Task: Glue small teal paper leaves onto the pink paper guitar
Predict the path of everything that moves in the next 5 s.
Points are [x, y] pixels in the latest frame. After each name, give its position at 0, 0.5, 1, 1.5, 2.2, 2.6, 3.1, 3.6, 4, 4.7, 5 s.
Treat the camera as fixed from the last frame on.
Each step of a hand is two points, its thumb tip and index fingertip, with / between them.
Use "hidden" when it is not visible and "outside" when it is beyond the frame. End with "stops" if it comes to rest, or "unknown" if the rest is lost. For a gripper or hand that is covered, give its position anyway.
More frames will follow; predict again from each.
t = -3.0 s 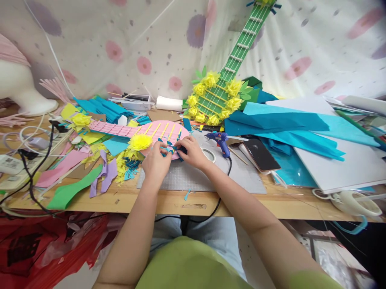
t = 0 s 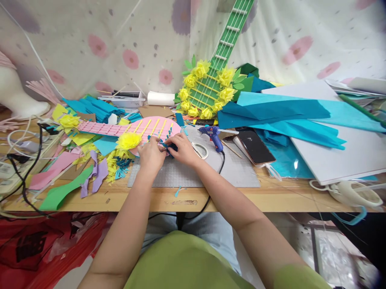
blue hot glue gun: [212, 133] [212, 133] [212, 133] [212, 133] [212, 133] [212, 134] [212, 134] [211, 129] [192, 132] [188, 131] [188, 131]
left hand: [164, 151]/[159, 141] [164, 150]/[159, 138] [151, 134]/[146, 129] [159, 146]/[156, 134] [155, 135]/[153, 136] [160, 141]/[161, 139] [159, 143]/[159, 142] [162, 135]/[159, 134] [163, 133]/[161, 137] stops
right hand: [170, 148]/[164, 146] [169, 147]/[164, 145] [182, 139]/[177, 138] [191, 145]/[189, 143] [218, 143]/[220, 146] [211, 141]/[217, 136] [208, 141]/[214, 136] [207, 136]/[211, 136] [185, 139]/[188, 139] [181, 138]/[184, 140] [181, 137]/[185, 140]

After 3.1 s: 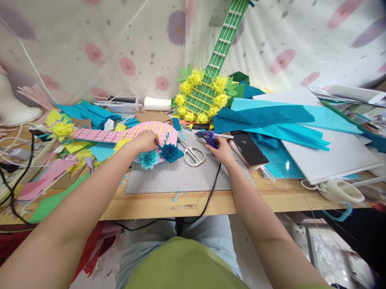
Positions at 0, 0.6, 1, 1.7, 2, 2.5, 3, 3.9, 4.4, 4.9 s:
blue hot glue gun: [209, 138] [208, 134] [189, 137] [186, 136] [186, 135] [201, 130] [206, 136] stops
small teal paper leaf: hidden [159, 137] [162, 137] [161, 137] [161, 137] [164, 137] [176, 134] [188, 129] [183, 140] [189, 142]
left hand: [157, 148]/[157, 147] [160, 140]/[157, 139] [162, 138]/[160, 142] [162, 138]/[160, 142] [162, 138]/[161, 142] [164, 137]/[161, 139] [175, 135]/[174, 134] [190, 137]/[187, 132] [162, 138]/[165, 134] [172, 143]/[173, 129]
right hand: [205, 145]/[211, 140] [204, 140]/[208, 140] [183, 144]/[186, 144] [179, 143]/[182, 145] [179, 142]/[183, 145] [194, 136]/[198, 138] [201, 140]/[209, 137] [189, 130]/[191, 130] [183, 140]/[186, 140] [190, 142]/[191, 142]

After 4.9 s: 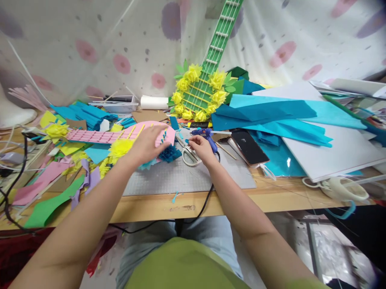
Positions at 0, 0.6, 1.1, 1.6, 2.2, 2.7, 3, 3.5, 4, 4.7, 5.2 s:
small teal paper leaf: [187, 141] [184, 143] [177, 152] [168, 159] [165, 153] [165, 153] [165, 152] hidden hidden hidden hidden
left hand: [169, 143]/[170, 129] [158, 159]/[164, 154] [165, 157]/[167, 156] [166, 153]/[167, 155] [165, 150]/[167, 148] [162, 157]/[165, 146] [162, 155]/[167, 145] [162, 157]/[173, 144] [161, 157]/[168, 144] [129, 118]/[133, 121] [144, 141]/[140, 138]
right hand: [188, 141]/[189, 142] [187, 144]/[188, 142] [180, 154]/[181, 150] [165, 164]/[165, 163] [163, 156]/[163, 156] [165, 154]/[164, 154] [165, 155]/[163, 154] [182, 152]/[180, 146] [186, 152]/[185, 147] [189, 148]/[188, 145] [205, 152]/[214, 156]

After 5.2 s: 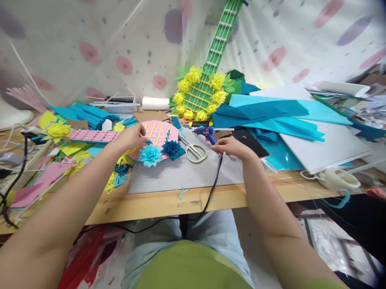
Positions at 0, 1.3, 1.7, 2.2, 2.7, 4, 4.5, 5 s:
blue hot glue gun: [207, 132] [206, 133] [206, 133] [206, 133] [206, 133] [181, 134] [181, 134] [199, 126]
small teal paper leaf: [149, 142] [150, 137] [152, 137] [152, 140] [150, 138] [156, 135] stops
left hand: [148, 139]/[144, 136] [147, 136]/[147, 137] [152, 138]/[149, 137] [153, 139]/[148, 139] [150, 135]/[146, 136] [158, 137]/[154, 138] [159, 139]/[155, 138] [160, 137]/[156, 134]
right hand: [208, 149]/[217, 152] [202, 138]/[206, 136] [202, 138]/[206, 137] [202, 138]/[206, 136] [203, 138]/[207, 137] [176, 141]/[177, 137] [175, 141]/[177, 137] [191, 132]/[194, 131]

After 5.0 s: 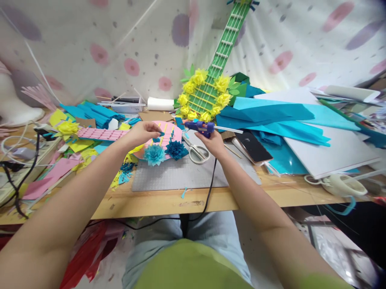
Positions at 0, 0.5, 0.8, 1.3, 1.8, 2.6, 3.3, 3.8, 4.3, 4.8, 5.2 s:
blue hot glue gun: [203, 128] [210, 135] [211, 136] stops
small teal paper leaf: [162, 134] [172, 132] [174, 133] [181, 138] [177, 137] [187, 138] [180, 145] [179, 147] [180, 148] [179, 149] hidden
left hand: [164, 137]/[161, 134] [173, 135]/[168, 125] [173, 135]/[171, 119] [175, 141]/[183, 125] [173, 139]/[179, 124] [188, 152]/[184, 150] [177, 160]/[180, 158] [177, 159]/[180, 159] [177, 159]/[179, 158] [177, 159]/[179, 159] [158, 136]/[161, 138]
right hand: [194, 133]/[198, 132] [204, 139]/[209, 138] [209, 149]/[217, 146] [182, 142]/[184, 131] [179, 140]/[179, 132] [189, 139]/[189, 136] [182, 145]/[179, 144] [181, 148]/[179, 146] [183, 148]/[180, 145] [188, 151]/[181, 145] [193, 146]/[188, 141]

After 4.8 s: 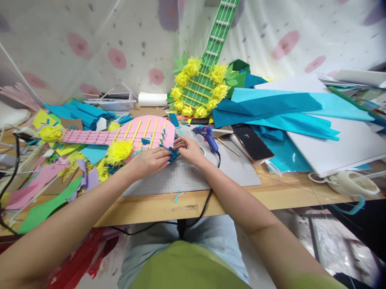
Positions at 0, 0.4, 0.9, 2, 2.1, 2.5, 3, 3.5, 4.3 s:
blue hot glue gun: [206, 132] [206, 132] [206, 132] [199, 133] [194, 137] [191, 138] [191, 138] [206, 131] [203, 135]
small teal paper leaf: [145, 141] [145, 141] [146, 139] [161, 136] [161, 136] [162, 136] [162, 136] [157, 132] [138, 132]
left hand: [169, 161]/[171, 160] [146, 137]/[150, 139] [147, 139]/[142, 139] [162, 137]/[158, 137] [162, 136]/[159, 137] [163, 136]/[160, 137] [165, 138]/[160, 138] [162, 132]/[157, 133] [146, 131]/[140, 133]
right hand: [181, 151]/[174, 145] [187, 146]/[181, 140] [204, 151]/[214, 153] [192, 138]/[194, 143] [187, 141]/[191, 147] [183, 145]/[188, 148] [184, 144]/[188, 148] [200, 135]/[205, 135] [162, 143]/[153, 136]

